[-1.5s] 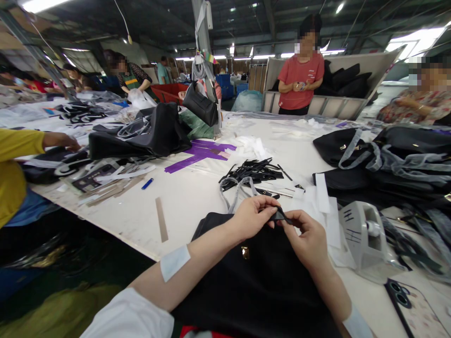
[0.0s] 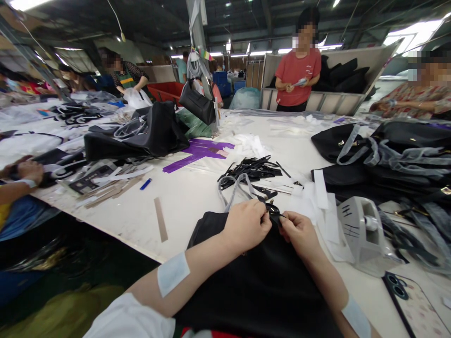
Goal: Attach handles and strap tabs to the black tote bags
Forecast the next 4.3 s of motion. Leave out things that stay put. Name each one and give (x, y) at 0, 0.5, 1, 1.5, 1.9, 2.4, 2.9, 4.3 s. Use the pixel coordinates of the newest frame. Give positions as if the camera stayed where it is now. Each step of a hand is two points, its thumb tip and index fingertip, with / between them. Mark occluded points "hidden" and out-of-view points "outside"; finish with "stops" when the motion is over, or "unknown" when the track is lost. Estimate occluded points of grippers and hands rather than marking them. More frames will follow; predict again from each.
thin black strap tab: (278, 216) (278, 215) (277, 223) (273, 241) (268, 260) (253, 247) (266, 224) (261, 231)
left hand: (266, 214)/(263, 219) (268, 212)/(265, 214) (260, 204)/(259, 206) (272, 213)/(268, 236) (271, 206)/(273, 219) (261, 217)/(265, 228) (265, 225)/(263, 230) (262, 222)/(263, 230)
right hand: (279, 219)/(284, 232) (282, 218)/(286, 232) (279, 229)/(287, 248) (272, 251)/(280, 266) (272, 276)/(279, 293) (258, 259)/(265, 267) (269, 225)/(274, 238) (302, 205)/(303, 203)

